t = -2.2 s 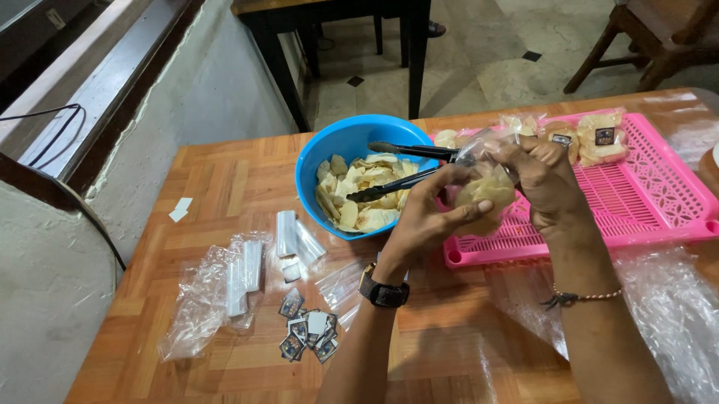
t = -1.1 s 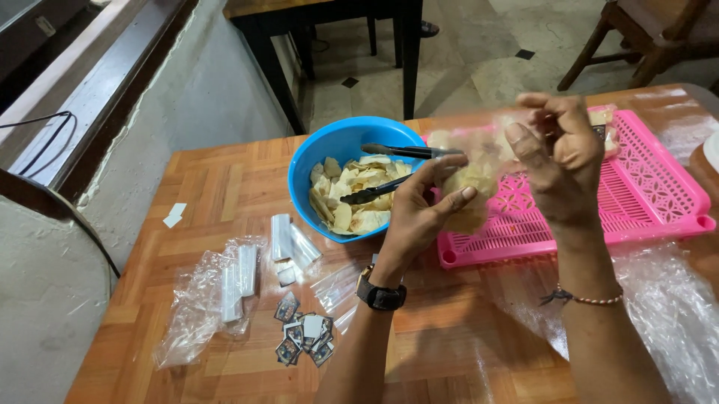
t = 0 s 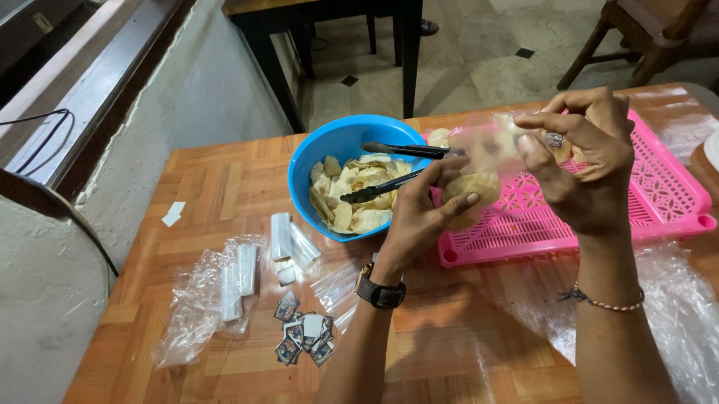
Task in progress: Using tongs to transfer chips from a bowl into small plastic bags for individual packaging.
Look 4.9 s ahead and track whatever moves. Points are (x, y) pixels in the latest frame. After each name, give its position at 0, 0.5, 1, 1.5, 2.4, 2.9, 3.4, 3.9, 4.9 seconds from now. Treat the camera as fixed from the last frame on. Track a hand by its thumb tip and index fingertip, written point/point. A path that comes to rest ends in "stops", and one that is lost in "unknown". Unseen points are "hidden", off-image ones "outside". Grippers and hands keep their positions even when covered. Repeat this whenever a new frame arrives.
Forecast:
small clear bag of chips: (473, 186) (475, 184) (474, 182) (474, 183) (475, 190) (476, 196) (481, 199) (482, 205) (479, 210)
left hand: (478, 199)/(470, 163) (481, 202)/(473, 167) (478, 202)/(469, 163) (479, 200)/(464, 174) (476, 206)/(470, 171) (475, 208)/(471, 170) (477, 215)/(477, 170) (480, 223)/(482, 176) (489, 220)/(484, 204)
right hand: (527, 137)/(521, 123) (502, 136)/(502, 135) (502, 135)/(504, 126) (503, 142)/(511, 139) (515, 163)/(490, 178) (505, 193)/(488, 175) (505, 191)/(528, 204) (502, 198)/(491, 181) (488, 201)/(487, 215)

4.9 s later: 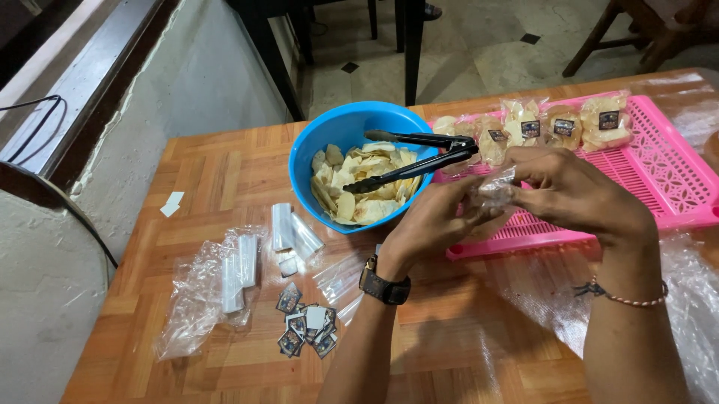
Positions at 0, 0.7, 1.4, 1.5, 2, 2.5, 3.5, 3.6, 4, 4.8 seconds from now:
small clear bag of chips: (490, 202) (487, 216) (485, 213) (484, 210) (511, 206) (514, 204) (502, 192) (502, 192) (507, 192) (479, 203)
left hand: (500, 212)/(494, 196) (492, 196)/(503, 200) (484, 180)/(485, 205) (480, 174)/(493, 196) (513, 234)/(515, 178) (522, 232)/(519, 205) (510, 214)/(513, 179) (510, 218)/(509, 189) (514, 226)/(507, 205) (477, 235)/(486, 180)
right hand: (500, 193)/(498, 207) (514, 201)/(488, 188) (495, 207)/(485, 196) (514, 190)/(499, 177) (539, 164)/(542, 153) (541, 159)/(551, 156) (562, 152)/(547, 126) (536, 137)/(533, 142) (535, 139)/(542, 132) (518, 133)/(499, 126)

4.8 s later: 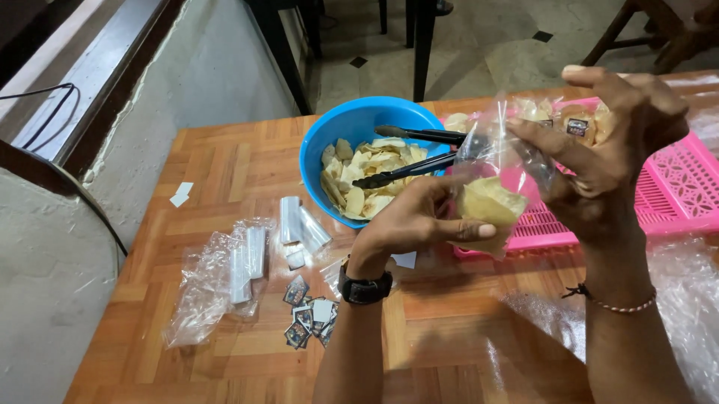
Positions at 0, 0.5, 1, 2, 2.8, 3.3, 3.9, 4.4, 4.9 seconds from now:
small clear bag of chips: (492, 200) (481, 167) (484, 165) (502, 179) (466, 310) (454, 309) stops
white paper square: (322, 310) (322, 310) (322, 310) (322, 310) (322, 310) (322, 310) (321, 310) (349, 288) (376, 267)
left hand: (489, 231)/(499, 177) (492, 195)/(479, 150) (490, 185)/(464, 154) (502, 202)/(467, 132) (468, 306)/(443, 280) (416, 320)/(400, 298) (330, 324)/(317, 303) (318, 317)/(318, 314) (334, 290)/(334, 292)
right hand: (535, 129)/(515, 122) (496, 170)/(489, 154) (506, 192)/(482, 180) (513, 182)/(499, 175) (505, 174)/(489, 164) (500, 179)/(488, 167) (491, 182)/(482, 169) (488, 183)/(480, 173) (487, 186)/(479, 175)

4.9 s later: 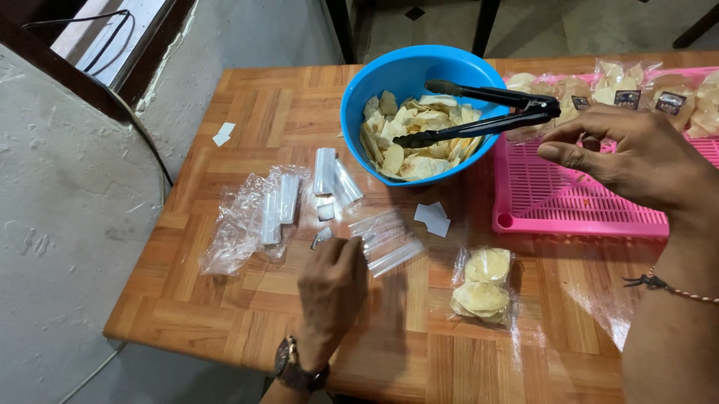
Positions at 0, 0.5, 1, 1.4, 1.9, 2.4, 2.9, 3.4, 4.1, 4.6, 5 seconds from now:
black label sticker: (319, 283) (319, 283) (315, 283) (313, 283) (316, 295) (376, 275) (528, 177) (506, 144) (507, 133) (515, 171) (488, 155)
white paper square: (407, 230) (436, 213) stops
left hand: (361, 246)/(361, 248) (447, 237)/(427, 257) (330, 279)/(319, 256) (326, 288)/(313, 262) (320, 304)/(306, 295) (380, 277)/(377, 265) (516, 184)/(528, 161) (492, 145)/(492, 131) (478, 125)/(490, 129) (504, 165)/(513, 155) (462, 152)/(469, 154)
right hand: (547, 157)/(540, 143) (556, 155)/(551, 141) (556, 151)/(551, 133) (549, 156)/(549, 136) (553, 152)/(550, 137) (557, 197)/(546, 174) (546, 185)/(541, 167) (524, 152)/(524, 154) (526, 139)/(520, 144) (517, 159)/(504, 177) (490, 208)/(488, 223)

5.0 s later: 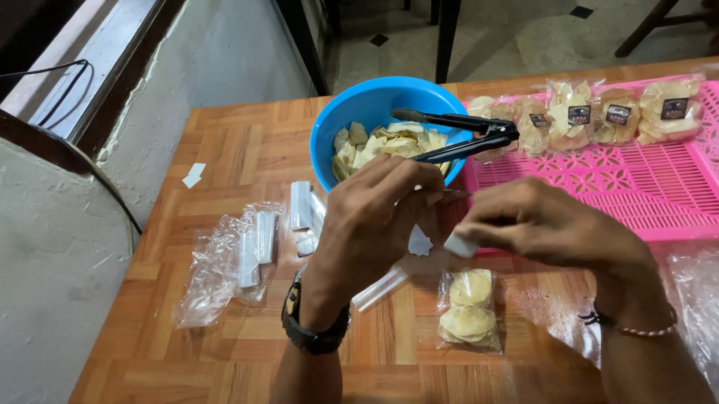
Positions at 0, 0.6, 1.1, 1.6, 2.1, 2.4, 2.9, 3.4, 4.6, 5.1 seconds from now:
small clear bag of chips: (469, 307) (469, 307) (469, 307) (469, 307) (469, 307) (469, 307) (472, 309) (470, 307) (480, 304) (573, 243)
black label sticker: (452, 195) (426, 223) (463, 265) (468, 285) (472, 301) (469, 300) (466, 301) (466, 302) (474, 315) (567, 253)
white sticker backing paper: (460, 245) (408, 251) hidden hidden hidden (406, 250) stops
left hand: (429, 188)/(435, 191) (420, 210)/(434, 195) (467, 258)/(476, 234) (495, 280)/(499, 257) (464, 276)/(467, 259) (453, 304)/(452, 287) (460, 332)/(465, 303) (455, 321)/(451, 294) (453, 283)/(458, 266) (443, 272)/(445, 254)
right hand: (464, 236)/(465, 249) (414, 238)/(431, 242) (480, 263)/(469, 254) (492, 291)/(483, 285) (479, 305)/(480, 308) (478, 304)/(477, 312) (472, 307)/(476, 316) (472, 302)/(496, 323) (481, 316)/(477, 288) (590, 261)/(589, 252)

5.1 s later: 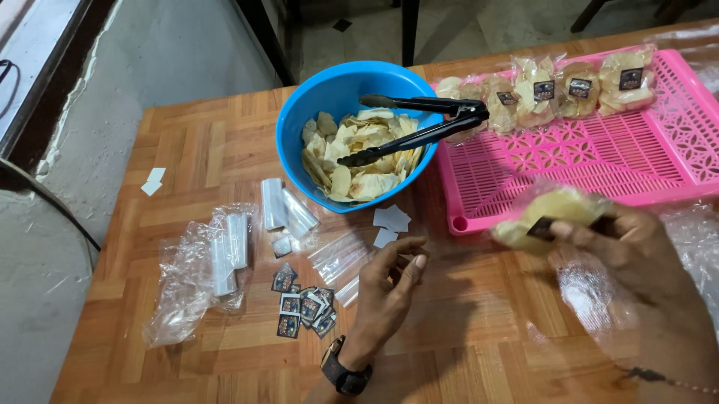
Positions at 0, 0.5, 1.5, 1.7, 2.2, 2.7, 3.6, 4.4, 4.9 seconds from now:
small clear bag of chips: (548, 219) (473, 143) stops
black label sticker: (543, 229) (469, 142) (470, 134) stops
empty clear plastic bag: hidden hidden hidden hidden (658, 260) (667, 259) (584, 199) (599, 162) (593, 123)
left hand: (424, 259)/(425, 240) (424, 260)/(425, 244) (432, 267)/(433, 251) (434, 270)/(436, 255) (440, 276)/(443, 264) (447, 280)/(450, 274) (601, 283)/(584, 198) (581, 228)/(567, 147) (516, 192)/(514, 170)
right hand: (565, 234)/(563, 225) (471, 132)/(488, 114) (522, 153)/(527, 155) (617, 188)/(633, 201) (668, 253)/(670, 252) (698, 259)/(704, 252) (583, 162)/(578, 150) (695, 46)/(638, 30) (708, 41)/(637, 30)

